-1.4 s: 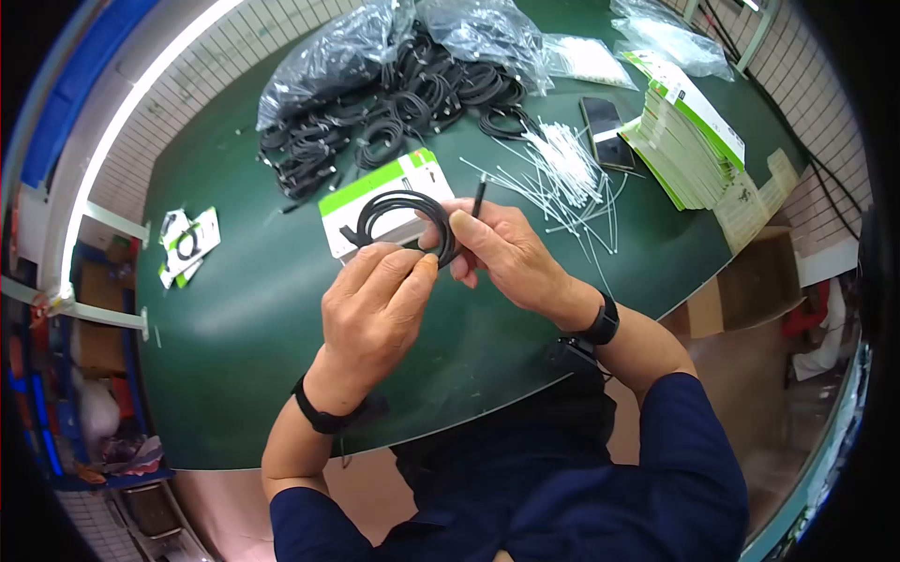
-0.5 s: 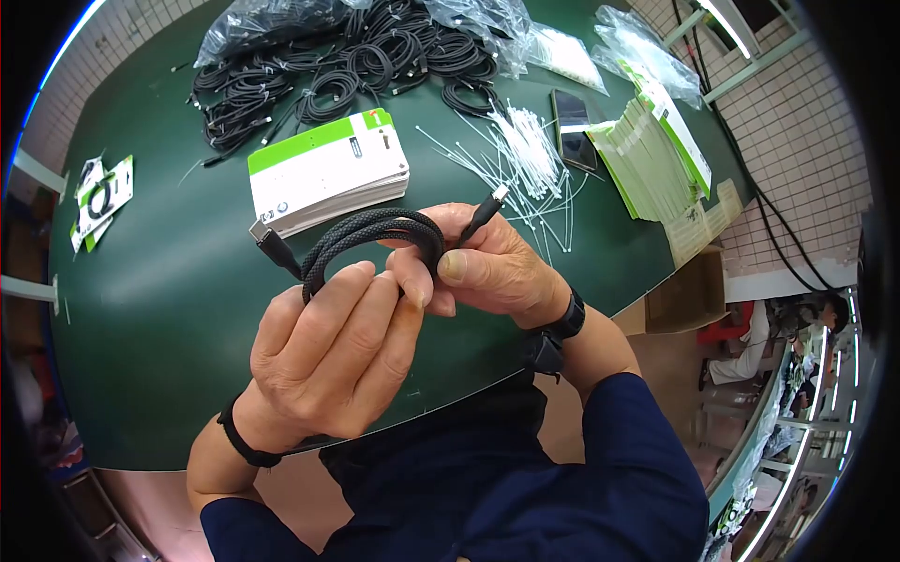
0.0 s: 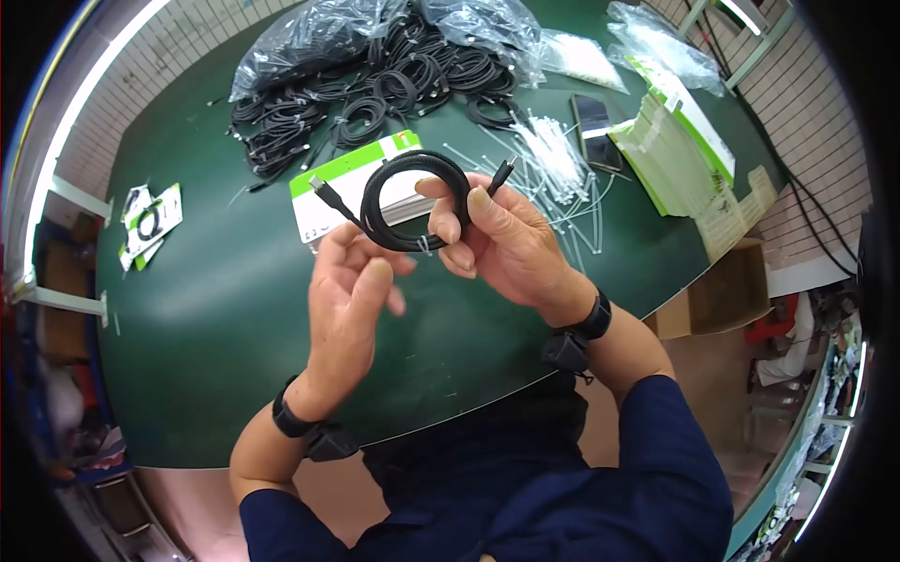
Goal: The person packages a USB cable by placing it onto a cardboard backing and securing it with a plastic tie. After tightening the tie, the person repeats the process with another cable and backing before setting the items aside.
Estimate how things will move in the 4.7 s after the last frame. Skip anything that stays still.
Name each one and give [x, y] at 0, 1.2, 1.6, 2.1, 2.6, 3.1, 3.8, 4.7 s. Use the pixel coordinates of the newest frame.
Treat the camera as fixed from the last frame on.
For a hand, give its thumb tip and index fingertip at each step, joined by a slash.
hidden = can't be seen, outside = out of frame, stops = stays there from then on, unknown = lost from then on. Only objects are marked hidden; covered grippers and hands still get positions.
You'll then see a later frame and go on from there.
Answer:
coiled black USB cable: [415, 202] [394, 286] [385, 286] [379, 282] [399, 226] [400, 240] [395, 247] [402, 271]
left hand: [381, 252]/[394, 230] [399, 270]/[408, 239] [395, 280]/[386, 248] [387, 270]/[382, 248] [385, 270]/[304, 207] [444, 286]/[430, 214] [423, 303]/[429, 292] [403, 334]/[431, 320]
right hand: [480, 185]/[419, 184] [414, 270]/[426, 308] [403, 281]/[426, 316] [389, 281]/[411, 316] [426, 206]/[429, 255] [423, 234]/[414, 197] [452, 273]/[425, 207] [447, 315]/[435, 297]

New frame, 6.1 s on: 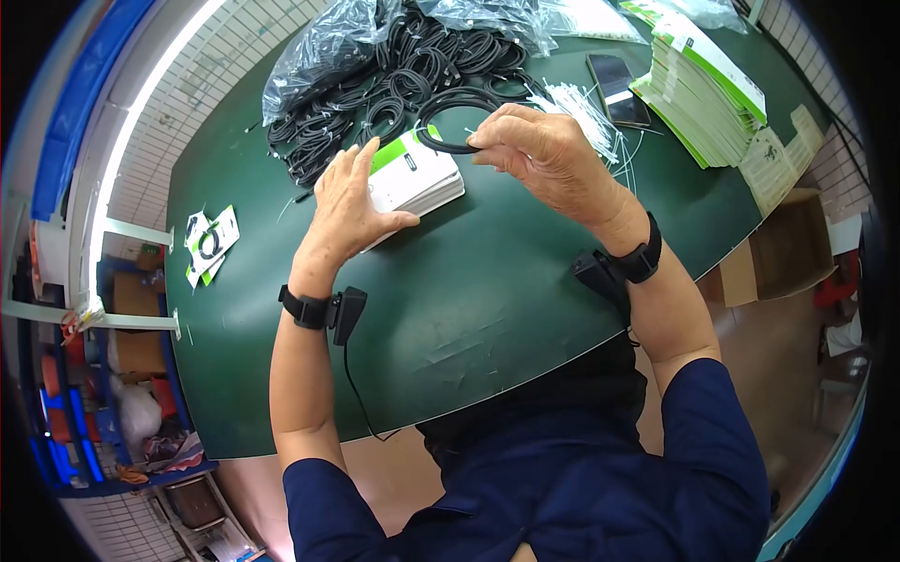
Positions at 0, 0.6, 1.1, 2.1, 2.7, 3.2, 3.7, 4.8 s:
coiled black USB cable: [464, 121] [459, 121] [444, 135] [389, 268] [390, 246] [387, 247] [396, 250] [402, 259]
green and white backing card: [399, 171] [393, 169] [426, 243] [420, 300] [405, 249] [402, 248] [414, 258] [422, 269]
left hand: [403, 216]/[375, 141] [391, 196]/[376, 160] [407, 264]/[401, 258] [398, 298]/[431, 289] [409, 279]/[425, 259] [381, 248]/[399, 237] [383, 246]/[396, 236] [363, 247]/[411, 242]
right hand: [482, 155]/[476, 141] [476, 157]/[474, 138] [469, 170]/[469, 148] [425, 292]/[412, 286] [426, 281]/[414, 265] [419, 287]/[404, 270] [428, 298]/[411, 272] [426, 306]/[416, 275]

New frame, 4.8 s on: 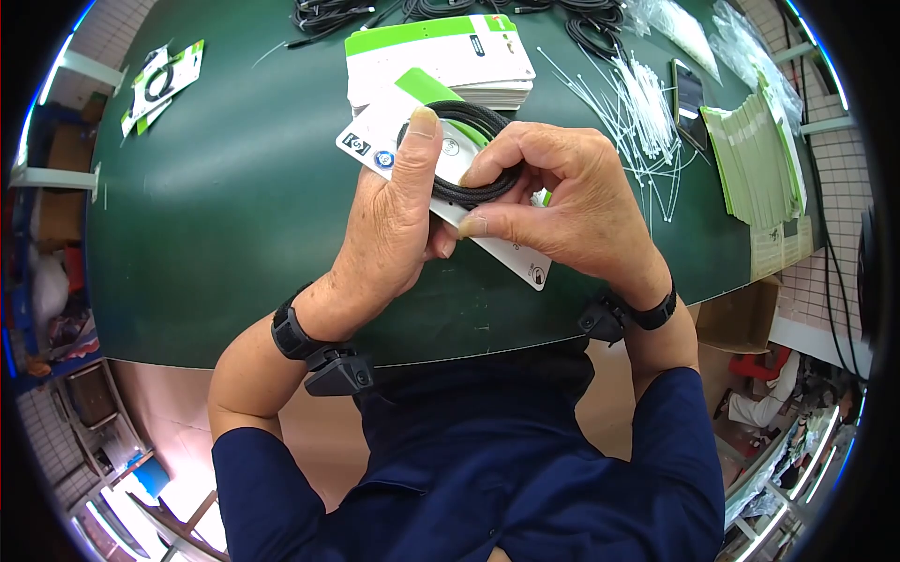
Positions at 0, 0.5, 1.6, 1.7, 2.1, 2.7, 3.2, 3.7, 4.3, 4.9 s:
coiled black USB cable: [461, 152] [459, 159] [429, 134] [432, 136] [441, 148] [457, 183] [608, 308] hidden hidden hidden
green and white backing card: [453, 176] [455, 183] [447, 139] [451, 141] [463, 148] [466, 167] [537, 293] [538, 340] [533, 347] [532, 291]
white plastic zip tie: hidden hidden hidden hidden [608, 96] [627, 52] [604, 101] [611, 241] [542, 272] hidden
left hand: [422, 110]/[470, 134] [439, 128]/[468, 142] [414, 121]/[413, 110] [417, 122]/[416, 110] [430, 131]/[421, 114] [441, 177]/[440, 168] [495, 290]/[531, 267] [499, 314]/[543, 307] [502, 316]/[538, 300] [518, 293]/[535, 251]
right hand: [468, 228]/[473, 181] [473, 224]/[475, 188] [601, 112]/[608, 111] [602, 111]/[609, 110] [606, 105]/[609, 105] [622, 74]/[623, 70] [600, 113]/[603, 101] [577, 250]/[592, 236] [536, 274]/[538, 263] [604, 134]/[623, 96]

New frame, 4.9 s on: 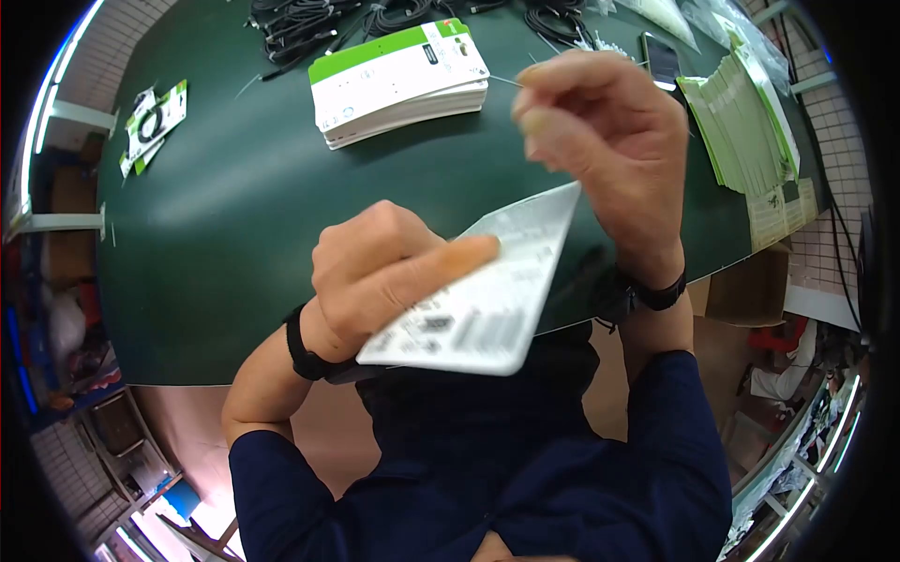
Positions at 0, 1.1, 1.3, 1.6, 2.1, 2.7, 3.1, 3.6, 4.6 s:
coiled black USB cable: hidden [425, 54] [426, 56] [434, 62] [421, 54] [425, 58] [429, 62] [469, 78] [469, 72]
green and white backing card: [481, 288] [435, 39] [435, 39] [437, 43] [426, 38] [430, 40] [438, 43] [464, 71] [454, 53]
white plastic zip tie: hidden [436, 170] [430, 184] [427, 191] [423, 188] [423, 198] [427, 196] [503, 88] [478, 121]
left hand: [472, 291]/[474, 250] [406, 49]/[384, 28] [414, 56]/[399, 30] [413, 62]/[390, 32] [398, 43]/[375, 17] [404, 45]/[379, 19] [411, 58]/[395, 31] [455, 83]/[435, 56] [456, 71]/[445, 47]
right hand: [523, 127]/[535, 83] [458, 177]/[438, 175] [443, 197]/[427, 203] [443, 182]/[428, 177] [435, 221]/[424, 206] [432, 244]/[428, 234] [429, 228]/[424, 219] [501, 97]/[524, 82] [480, 147]/[455, 143]

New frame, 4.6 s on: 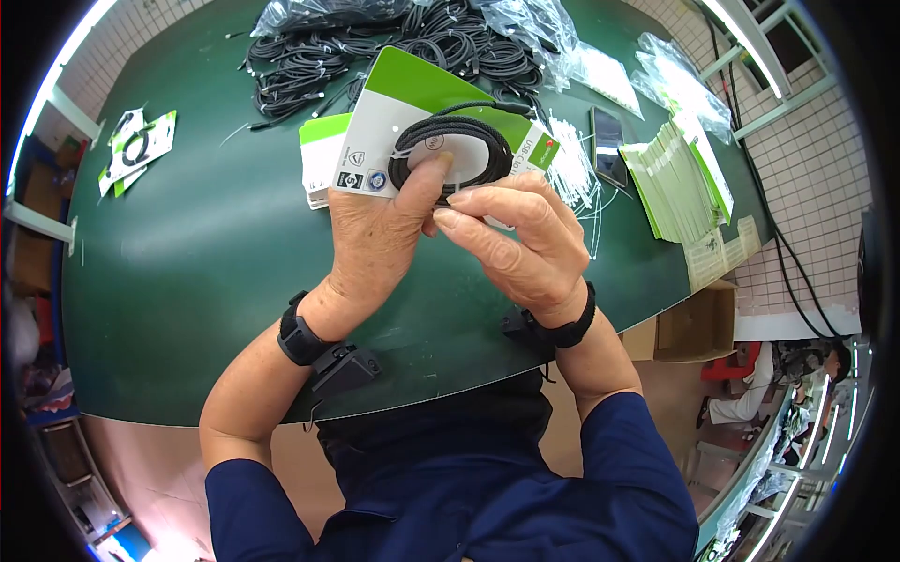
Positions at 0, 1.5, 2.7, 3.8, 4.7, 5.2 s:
coiled black USB cable: [451, 157] [452, 159] [448, 160] [490, 222] [487, 199] [510, 197]
green and white backing card: [442, 140] [447, 139] [452, 148] [500, 201] [497, 187] [508, 191]
white plastic zip tie: [457, 200] [448, 220] [442, 212] [466, 247] [473, 236] [477, 230]
left hand: [443, 156]/[435, 134] [448, 158]/[434, 137] [440, 164]/[437, 151] [479, 199]/[467, 169] [486, 210]/[470, 161] [501, 242]/[497, 178]
right hand: [455, 220]/[442, 217] [461, 214]/[463, 209] [458, 203]/[457, 196] [504, 213]/[478, 179] [471, 235]/[460, 180] [474, 237]/[465, 178]

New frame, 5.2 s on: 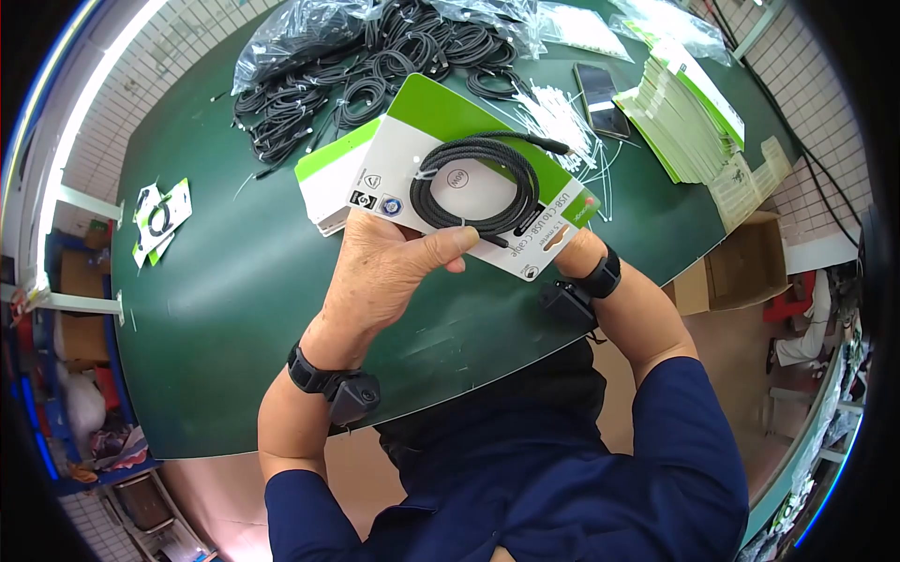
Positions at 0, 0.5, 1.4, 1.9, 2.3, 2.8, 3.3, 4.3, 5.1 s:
coiled black USB cable: [474, 185] [454, 219] [392, 212] [409, 262] [413, 267] [417, 263] [422, 257] [422, 264] [459, 258]
green and white backing card: [471, 180] [457, 194] [395, 192] [411, 245] [417, 255] [416, 252] [415, 248] [427, 249] [464, 244]
white plastic zip tie: [463, 223] [454, 236] [429, 263] [415, 278] [423, 281] [421, 274] [414, 256] [406, 235] [447, 222]
white plastic zip tie: hidden hidden hidden hidden hidden hidden hidden [488, 140] [485, 111]
left hand: [474, 232]/[460, 170] [454, 223]/[443, 177] [390, 218]/[373, 194] [397, 261]/[377, 195] [407, 267]/[397, 232] [390, 263]/[392, 250] [396, 260]/[391, 254] [397, 264]/[392, 265] [433, 257]/[432, 250]
right hand: [469, 229]/[448, 174] [443, 191]/[449, 167] [451, 173]/[447, 154] [449, 212]/[439, 199] [442, 234]/[436, 216] [445, 233]/[445, 222] [434, 240]/[436, 228] [499, 148]/[503, 140] [487, 138]/[482, 146]

